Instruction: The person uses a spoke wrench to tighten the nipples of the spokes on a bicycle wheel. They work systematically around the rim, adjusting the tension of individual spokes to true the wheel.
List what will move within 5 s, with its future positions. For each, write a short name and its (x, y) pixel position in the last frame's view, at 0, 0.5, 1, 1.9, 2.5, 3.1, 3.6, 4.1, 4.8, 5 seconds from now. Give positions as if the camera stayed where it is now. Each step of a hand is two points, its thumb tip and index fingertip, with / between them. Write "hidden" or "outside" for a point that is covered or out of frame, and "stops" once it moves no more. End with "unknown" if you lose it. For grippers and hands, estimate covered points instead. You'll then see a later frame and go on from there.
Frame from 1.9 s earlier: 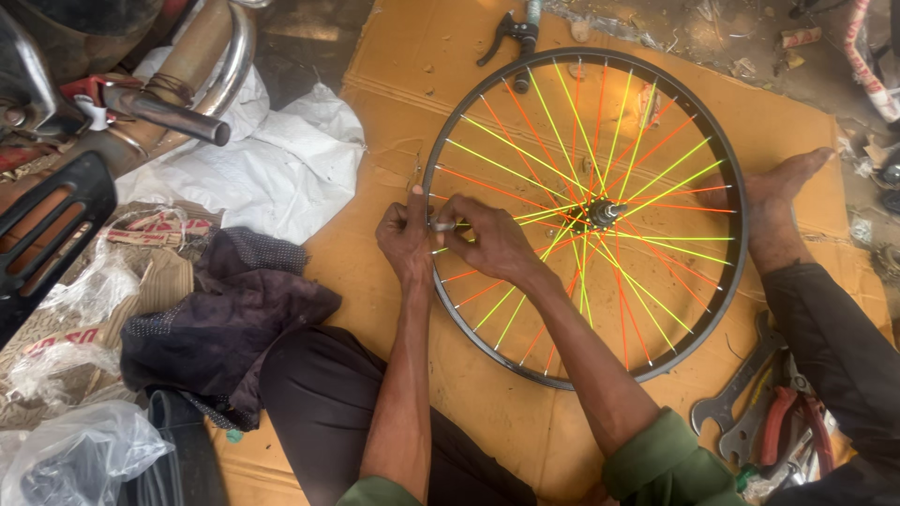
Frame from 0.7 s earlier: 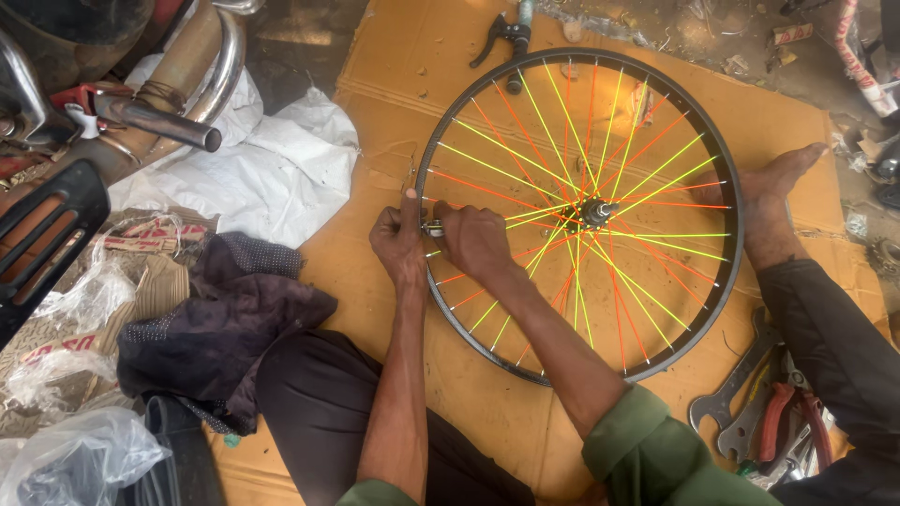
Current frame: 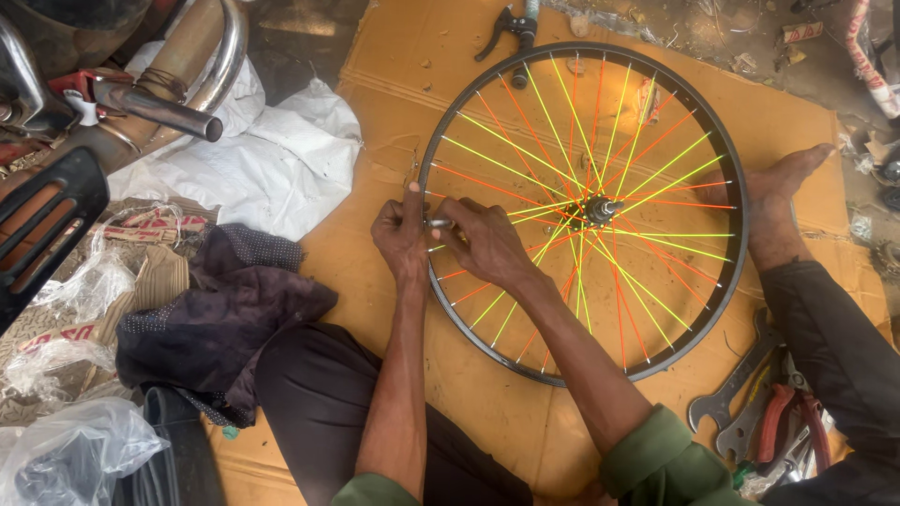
round silver spoke wrench: (439, 222) (441, 176) (444, 163) (438, 192) (439, 190) (437, 194) (438, 193) (440, 194) (436, 196) (455, 190)
left hand: (410, 187)/(407, 230) (416, 187)/(430, 191) (419, 187)/(426, 194) (415, 189)/(424, 190) (415, 189)/(423, 189) (413, 190)/(422, 190) (414, 190)/(424, 191) (416, 191)/(424, 193) (404, 188)/(414, 222) (402, 187)/(410, 225)
right hand: (438, 233)/(445, 223) (446, 179)/(461, 174) (437, 168)/(455, 161) (433, 215)/(447, 195) (439, 203)/(446, 182) (436, 211)/(445, 196) (430, 211)/(441, 192) (437, 197)/(447, 179) (429, 201)/(447, 194) (454, 203)/(464, 184)

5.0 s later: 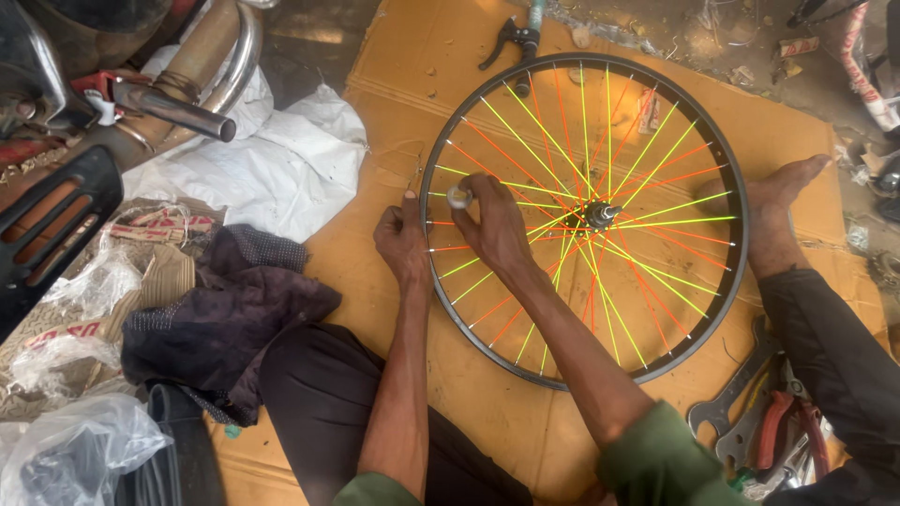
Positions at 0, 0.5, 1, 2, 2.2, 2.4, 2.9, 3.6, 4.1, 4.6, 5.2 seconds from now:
round silver spoke wrench: (458, 195) (442, 222) (446, 180) (441, 181) (444, 185) (447, 181) (444, 183) (445, 184) (446, 211) (440, 209) (439, 205)
left hand: (406, 192)/(413, 229) (410, 189)/(414, 226) (424, 192)/(429, 178) (417, 195)/(424, 206) stops
right hand: (457, 208)/(467, 189) (448, 226)/(459, 217) (450, 194)/(466, 179) (432, 196)/(448, 185) (446, 199)/(454, 189) (443, 174)/(456, 179) (442, 196)/(451, 178) (439, 184)/(460, 180) (451, 222)/(454, 212) (444, 218)/(450, 211) (431, 217)/(435, 203)

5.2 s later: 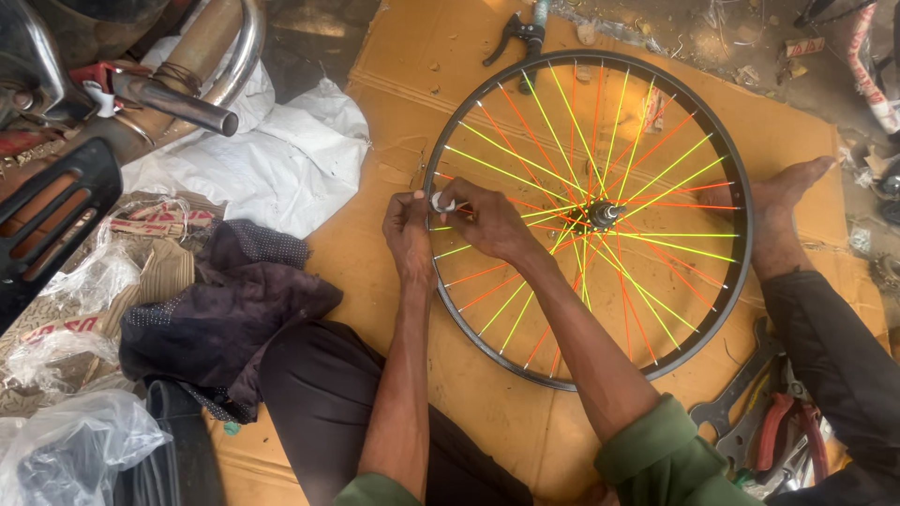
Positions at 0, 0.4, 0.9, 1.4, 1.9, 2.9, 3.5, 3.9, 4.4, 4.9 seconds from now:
round silver spoke wrench: (442, 202) (443, 204) (442, 201) (444, 202) (442, 228) (446, 189) stops
left hand: (419, 193)/(426, 204) (421, 193)/(427, 204) (420, 194)/(426, 208) (421, 192)/(427, 210) (420, 193)/(426, 208) (420, 191)/(433, 185) stops
right hand: (433, 215)/(437, 201) (443, 210)/(449, 199) (442, 219)/(451, 203) (437, 217)/(452, 202) (449, 238)/(440, 218) (439, 203)/(450, 182) (454, 198)/(469, 185) (458, 197)/(468, 183) (448, 210)/(459, 189) (439, 195)/(454, 183)

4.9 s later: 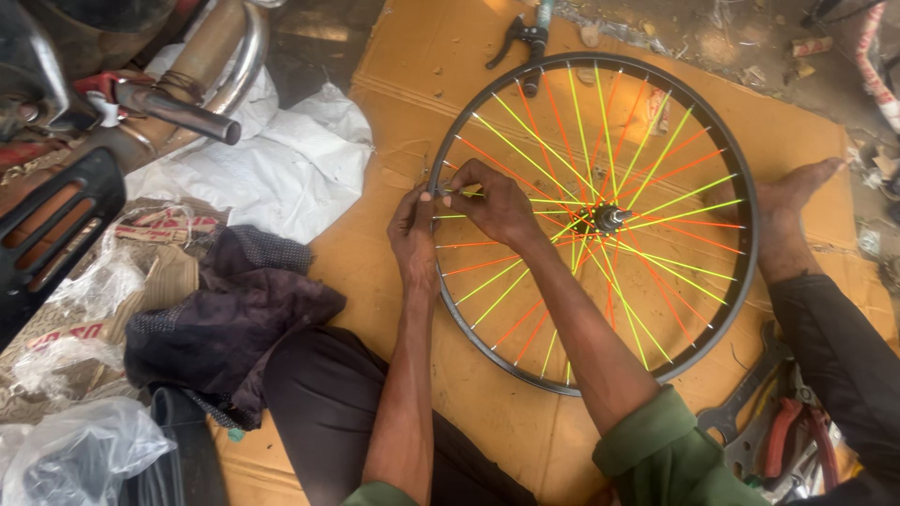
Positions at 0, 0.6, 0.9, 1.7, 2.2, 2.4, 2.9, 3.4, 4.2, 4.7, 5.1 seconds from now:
round silver spoke wrench: (447, 193) (450, 190) (461, 214) (444, 219) (441, 219) (455, 216) (444, 216) (465, 245) (444, 205) stops
left hand: (426, 196)/(433, 188) (414, 195)/(426, 215) (417, 195)/(427, 219) (415, 194)/(418, 221) (416, 195)/(422, 222) (417, 193)/(421, 224) (418, 194)/(420, 224) (417, 192)/(420, 221) (421, 194)/(430, 199) stops
right hand: (442, 199)/(457, 187) (447, 206)/(457, 189) (458, 229)/(461, 197) (444, 226)/(452, 217) (448, 231)/(448, 222) (452, 232)/(460, 216) (443, 234)/(450, 221) (467, 255)/(467, 242) (453, 209)/(463, 199) (441, 221)/(456, 205) (436, 222)/(458, 202)

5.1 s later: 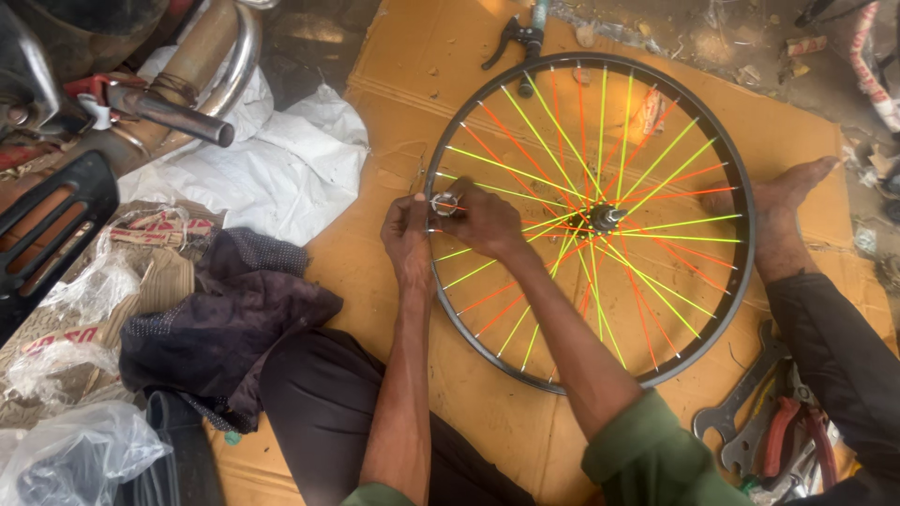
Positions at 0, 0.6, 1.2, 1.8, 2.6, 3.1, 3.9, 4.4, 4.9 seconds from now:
round silver spoke wrench: (444, 204) (443, 203) (438, 204) (442, 204) (443, 230) (442, 231) (442, 226) (443, 256) (445, 203)
left hand: (419, 195)/(428, 203) (419, 196)/(428, 204) (420, 197)/(427, 203) (420, 196)/(425, 214) (411, 191)/(411, 232) (413, 189)/(422, 223) (414, 191)/(423, 225) (413, 190)/(422, 226) (416, 189)/(432, 202)
right hand: (433, 223)/(455, 203) (433, 224)/(453, 199) (439, 223)/(438, 208) (437, 203)/(454, 207) (441, 240)/(428, 215) (445, 243)/(436, 218) (439, 244)/(450, 229) (446, 269)/(442, 248) (441, 212)/(452, 200)

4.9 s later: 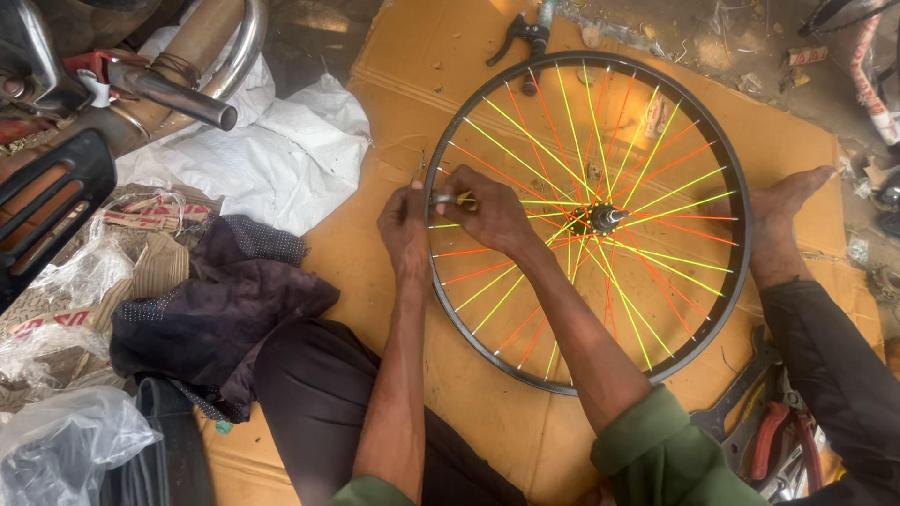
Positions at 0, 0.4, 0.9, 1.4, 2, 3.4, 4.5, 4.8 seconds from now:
right hand: (441, 207)/(452, 196) (437, 227)/(457, 200) (440, 210)/(462, 187) (447, 209)/(459, 190) (442, 218)/(455, 202) (440, 220)/(441, 203) (433, 208)/(456, 205) (458, 217)/(459, 191)

